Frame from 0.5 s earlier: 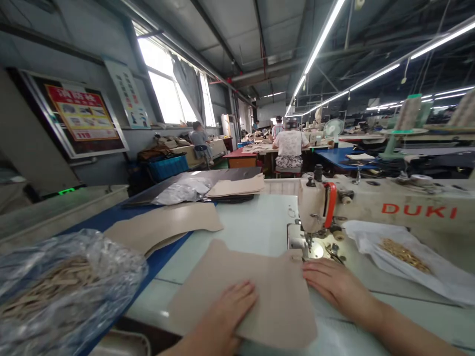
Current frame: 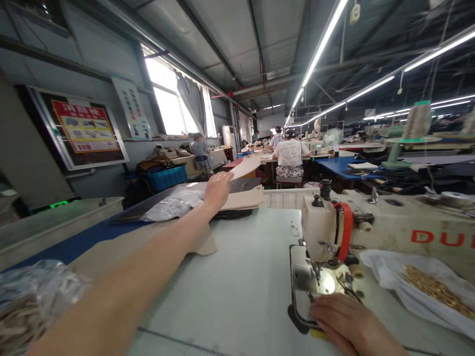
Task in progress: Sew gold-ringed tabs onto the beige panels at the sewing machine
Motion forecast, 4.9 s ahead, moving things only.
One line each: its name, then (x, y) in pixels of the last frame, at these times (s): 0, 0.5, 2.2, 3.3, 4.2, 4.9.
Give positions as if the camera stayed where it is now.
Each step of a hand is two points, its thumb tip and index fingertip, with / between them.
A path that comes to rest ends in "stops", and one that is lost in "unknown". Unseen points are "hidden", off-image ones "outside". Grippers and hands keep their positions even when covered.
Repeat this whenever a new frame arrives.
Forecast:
beige panel: (242, 168) (236, 199) stops
beige panel: (141, 245) (141, 245) (216, 275) outside (243, 318) (243, 318)
left hand: (228, 185)/(234, 180) (239, 217)/(238, 206) (192, 240)/(195, 242) (207, 319)/(214, 306) (7, 351)/outside (9, 317)/(36, 298)
right hand: (324, 322)/(309, 319) (323, 319)/(311, 319) (324, 319)/(317, 323) outside/(281, 318) outside/(286, 323) outside/(281, 323)

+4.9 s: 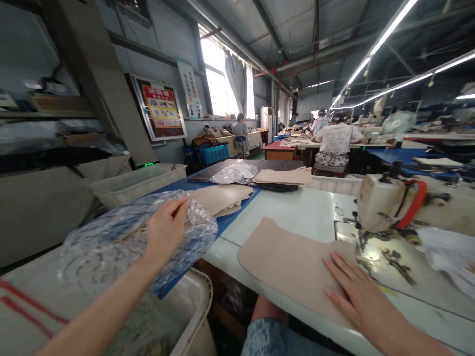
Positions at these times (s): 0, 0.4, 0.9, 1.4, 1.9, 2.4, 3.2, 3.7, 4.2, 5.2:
small beige tab: (184, 201) (334, 262) (358, 252) (345, 237) (345, 236) (346, 236) (349, 244) (354, 246) (349, 243) (355, 249)
small gold ring: hidden hidden hidden hidden hidden hidden (399, 250) (366, 247) (355, 244) (358, 248)
left hand: (188, 205)/(192, 201) (331, 275)/(335, 275) (354, 252)/(354, 257) (346, 237)/(344, 242) (346, 237)/(344, 241) (347, 237)/(344, 240) (348, 245)/(347, 251) (349, 246)/(351, 251) (342, 243)/(344, 249) (346, 250)/(347, 257)
right hand: (328, 292)/(324, 262) (343, 265)/(330, 262) (374, 260)/(361, 256) (469, 258)/(459, 259) (465, 258)/(456, 257) unknown

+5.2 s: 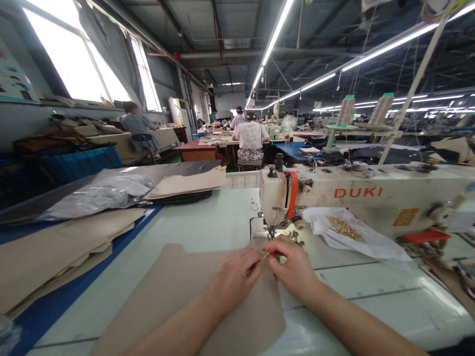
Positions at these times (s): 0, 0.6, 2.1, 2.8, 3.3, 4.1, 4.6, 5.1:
small beige tab: (265, 256) (260, 255) (257, 263) (258, 257) (262, 254) stops
left hand: (258, 262)/(260, 269) (260, 258)/(260, 263) (261, 264)/(258, 261) (254, 259)/(254, 260) (258, 258)/(256, 256) (255, 259)/(256, 258) (255, 258)/(257, 248) (256, 260)/(261, 258)
right hand: (275, 258)/(264, 255) (269, 256)/(264, 254) (261, 261)/(266, 259) (268, 259)/(265, 264) (269, 256)/(267, 261) (266, 256)/(263, 259) (270, 256)/(269, 264) (269, 257)/(268, 265)

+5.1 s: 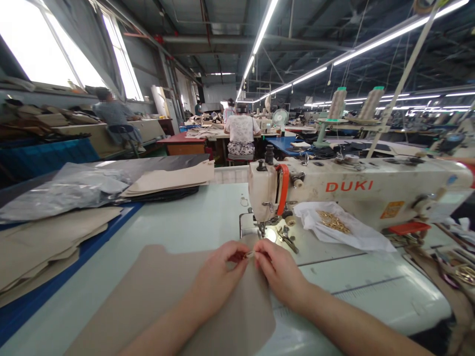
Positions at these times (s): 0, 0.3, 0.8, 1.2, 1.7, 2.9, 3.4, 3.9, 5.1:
beige panel: (179, 302) (179, 302) (179, 302) (179, 302) (179, 302) (179, 302) (178, 307) (178, 300) (185, 293)
small beige tab: (251, 254) (250, 255) (250, 255) (251, 259) (254, 261) (254, 245) (255, 247) (255, 249) (259, 249)
left hand: (245, 259)/(250, 257) (248, 258)/(251, 260) (247, 258)/(251, 262) (244, 262)/(250, 245) (251, 267)/(252, 261) (248, 249)/(251, 259) (249, 249)/(251, 258) (251, 251)/(250, 260) (258, 246)/(257, 254)
right hand: (259, 255)/(257, 264) (257, 256)/(256, 264) (257, 259)/(252, 262) (259, 259)/(256, 266) (263, 263)/(260, 268) (258, 248)/(256, 257) (272, 278)/(265, 275) (261, 270)/(261, 269) (263, 280)/(261, 279)

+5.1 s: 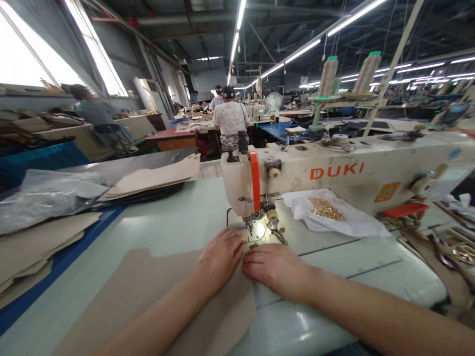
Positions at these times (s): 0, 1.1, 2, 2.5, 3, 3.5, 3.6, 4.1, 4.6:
beige panel: (162, 302) (161, 304) (170, 297) (176, 285) stops
small beige tab: (245, 245) (245, 243) (250, 235) stops
left hand: (244, 242)/(244, 251) (245, 242)/(245, 251) (251, 239)/(255, 242) (248, 234)/(252, 237) (246, 234)/(251, 235) (246, 239)/(252, 235) (246, 239)/(252, 235) (247, 237)/(254, 235) (247, 234)/(254, 234)
right hand: (249, 278)/(247, 277) (249, 266)/(249, 264) (256, 251)/(255, 252) (255, 246)/(254, 247) (255, 247)/(253, 246) (254, 253)/(252, 252) (254, 253)/(253, 253) (254, 250)/(252, 251) (254, 248)/(252, 248)

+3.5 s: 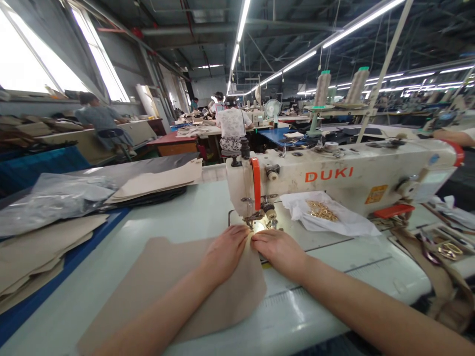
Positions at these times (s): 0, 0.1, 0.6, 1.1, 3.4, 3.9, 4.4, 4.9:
beige panel: (182, 285) (182, 284) (179, 283) (180, 283) (158, 185) stops
beige panel: (39, 245) (39, 245) (39, 245) (39, 245) (39, 245) (43, 269) (49, 306) outside
left hand: (247, 238)/(253, 235) (247, 239)/(253, 236) (248, 236)/(254, 236) (249, 234)/(254, 234) (140, 217)/(136, 203) unknown
right hand: (255, 252)/(253, 252) (255, 252)/(253, 252) (254, 249)/(253, 250) (255, 247)/(253, 248) (250, 263)/(240, 266) stops

